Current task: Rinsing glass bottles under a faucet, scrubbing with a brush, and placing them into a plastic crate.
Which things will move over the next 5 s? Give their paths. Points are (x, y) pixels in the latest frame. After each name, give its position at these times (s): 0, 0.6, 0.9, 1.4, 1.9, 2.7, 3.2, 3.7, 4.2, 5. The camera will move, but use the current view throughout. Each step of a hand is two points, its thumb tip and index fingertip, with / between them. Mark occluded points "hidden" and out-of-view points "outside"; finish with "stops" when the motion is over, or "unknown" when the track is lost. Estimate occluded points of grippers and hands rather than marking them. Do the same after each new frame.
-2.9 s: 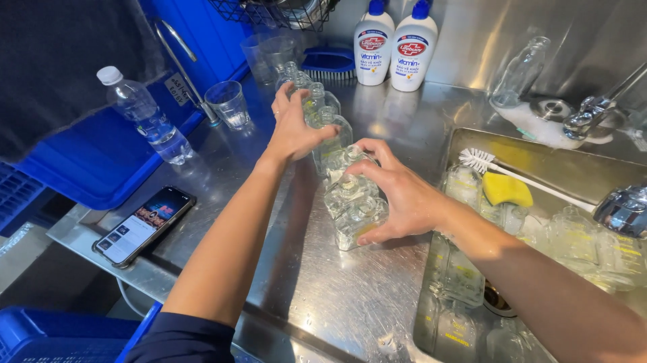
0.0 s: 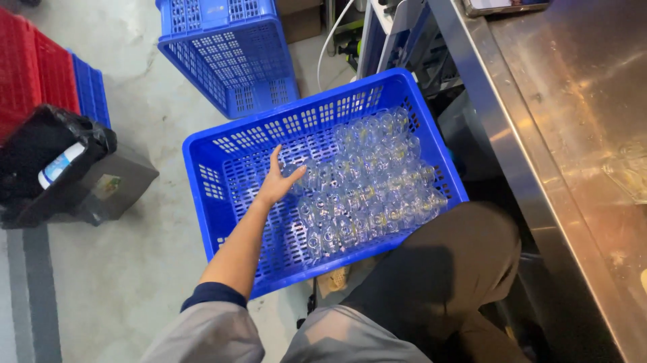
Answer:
bunch of clear glass bottles: (629, 169) outside outside outside outside (272, 118) (286, 139) (305, 148) stops
flat glass bottle with yellow print: outside outside outside outside outside (553, 123) (368, 177) (376, 157) (389, 172) (393, 176)
left hand: (305, 173)/(286, 150) (520, 162)/(538, 107) (646, 189)/outside outside outside (301, 121)/(260, 106) (313, 126)/(282, 139) (333, 156)/(299, 144) (315, 181)/(307, 165) (324, 179)/(308, 167)
right hand: (556, 162)/(627, 95) outside outside outside outside (575, 130)/(605, 92) (372, 189)/(361, 168) (385, 171)/(376, 146) (397, 185)/(393, 156) (400, 190)/(397, 159)

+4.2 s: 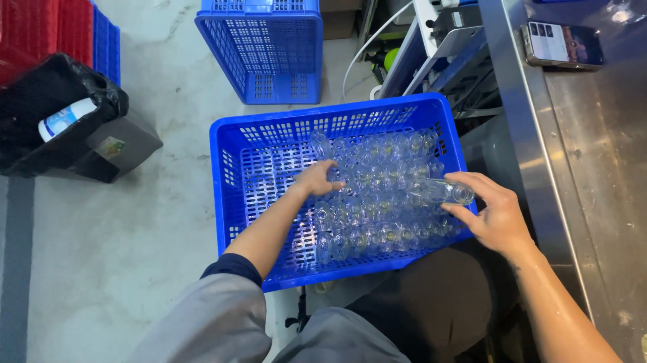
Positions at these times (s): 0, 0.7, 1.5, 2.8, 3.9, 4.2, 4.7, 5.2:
bunch of clear glass bottles: (339, 151) (339, 151) (339, 151) (352, 147) (361, 146) (333, 151) (345, 147) (370, 137)
flat glass bottle with yellow print: (440, 193) (443, 197) (457, 200) (478, 207) (477, 215) (479, 213) (473, 207) (412, 211)
left hand: (345, 184)/(337, 166) (355, 183)/(337, 168) (330, 203)/(340, 173) (352, 151)/(341, 124) (353, 164)/(357, 125) (326, 160)/(316, 144) (334, 162)/(325, 138) (402, 233)/(437, 184)
right hand: (445, 207)/(446, 178) (447, 212)/(449, 182) (462, 216)/(465, 185) (482, 223)/(485, 193) (482, 231)/(484, 201) (483, 230)/(487, 200) (476, 225)/(479, 195) (415, 221)/(408, 197)

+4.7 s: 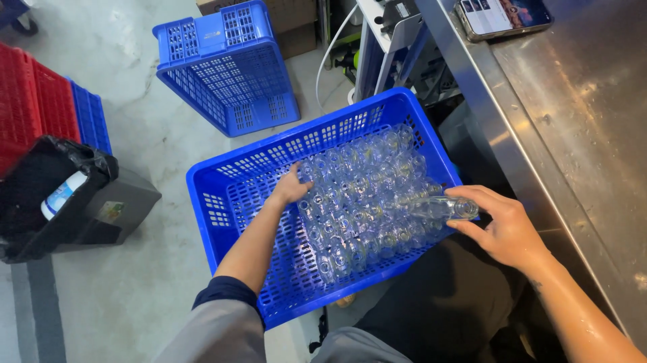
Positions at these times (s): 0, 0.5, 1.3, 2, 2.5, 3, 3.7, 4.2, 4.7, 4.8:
flat glass bottle with yellow print: (443, 208) (379, 228) hidden hidden hidden hidden hidden hidden hidden hidden
left hand: (312, 183)/(299, 162) (372, 254)/(399, 194) unknown
right hand: (451, 225)/(447, 193) (385, 237)/(370, 215) outside outside outside outside outside outside outside outside

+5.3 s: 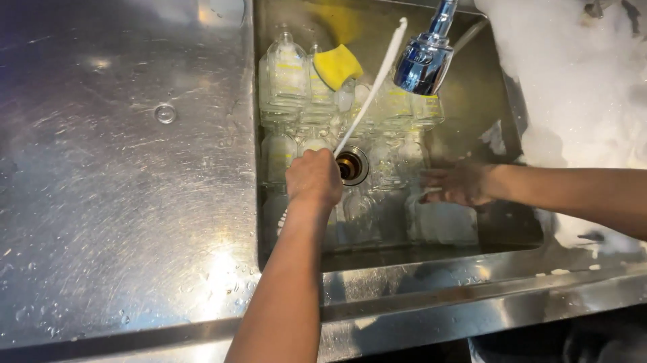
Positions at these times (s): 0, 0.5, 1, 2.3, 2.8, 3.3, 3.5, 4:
white long-handled bottle brush: (342, 144) (331, 142) (334, 141) (344, 130) (345, 135) stops
flat clear glass bottle: (362, 217) (362, 217) (360, 215) (391, 164) (387, 160) stops
foam-covered glass bottle: (448, 217) (448, 217) (448, 217) (448, 217) (448, 214) (452, 209) (435, 161) (433, 158)
left hand: (323, 176)/(326, 173) (313, 173)/(318, 166) (318, 170)/(324, 165) (315, 162)/(322, 165) (318, 165)/(323, 166) (315, 169)/(323, 165) stops
right hand: (442, 195)/(421, 179) (443, 231)/(403, 208) (362, 221)/(378, 221) (376, 186)/(396, 188) (450, 219)/(424, 195) (464, 209)/(427, 191) (457, 167)/(417, 145) (437, 153)/(411, 149)

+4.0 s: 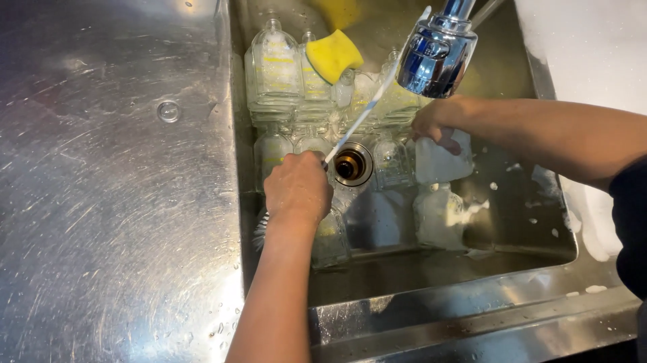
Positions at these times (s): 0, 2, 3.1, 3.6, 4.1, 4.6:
white long-handled bottle brush: (337, 147) (345, 134) (390, 150) (453, 129) (357, 150) (351, 131)
soapy glass bottle with yellow print: hidden hidden hidden (395, 182) (368, 140) (357, 143)
left hand: (305, 184)/(319, 176) (335, 184)/(341, 194) (366, 191)/(376, 156) (377, 194)/(383, 156) (375, 166)/(346, 143) (366, 144)/(344, 134)
right hand: (448, 149)/(418, 145) (561, 135)/(577, 129) (627, 74)/(633, 34) (427, 125)/(426, 105) outside (365, 124)/(366, 138)

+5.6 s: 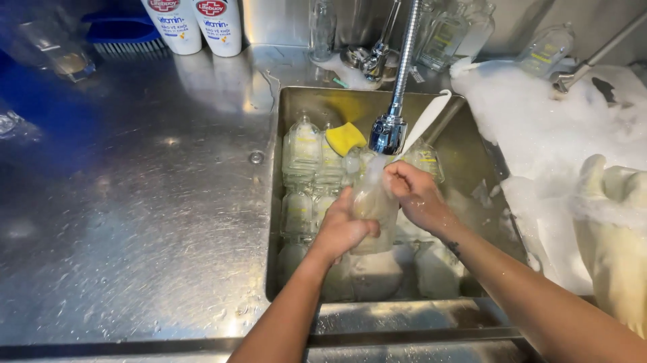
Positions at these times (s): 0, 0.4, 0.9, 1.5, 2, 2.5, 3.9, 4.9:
white long-handled bottle brush: (392, 163) (373, 177) (365, 170) (306, 169) (302, 168) (303, 174) (333, 189) outside
flexible chrome faucet spout: (388, 133) (388, 133) (324, 121) (334, 120) stops
chrome faucet handle: (370, 61) (370, 61) (370, 61) (376, 66) (355, 67) (369, 67) stops
soapy glass bottle with yellow print: (374, 207) (359, 217) (343, 209) (318, 192) (315, 193) (319, 192) (343, 203) (348, 186)
left hand: (382, 231)/(367, 195) (363, 228)/(354, 193) (337, 222)/(339, 189) (321, 211)/(316, 183) (318, 209)/(314, 202) (307, 205)/(312, 200) (334, 210)/(332, 188) (363, 202)/(347, 179)
right hand: (389, 176)/(383, 179) (388, 169)/(391, 166) (325, 114)/(344, 112) (365, 77)/(363, 57) (350, 93)/(342, 55) (381, 151)/(376, 119) (385, 148)/(375, 112) (622, 181)/(620, 178)

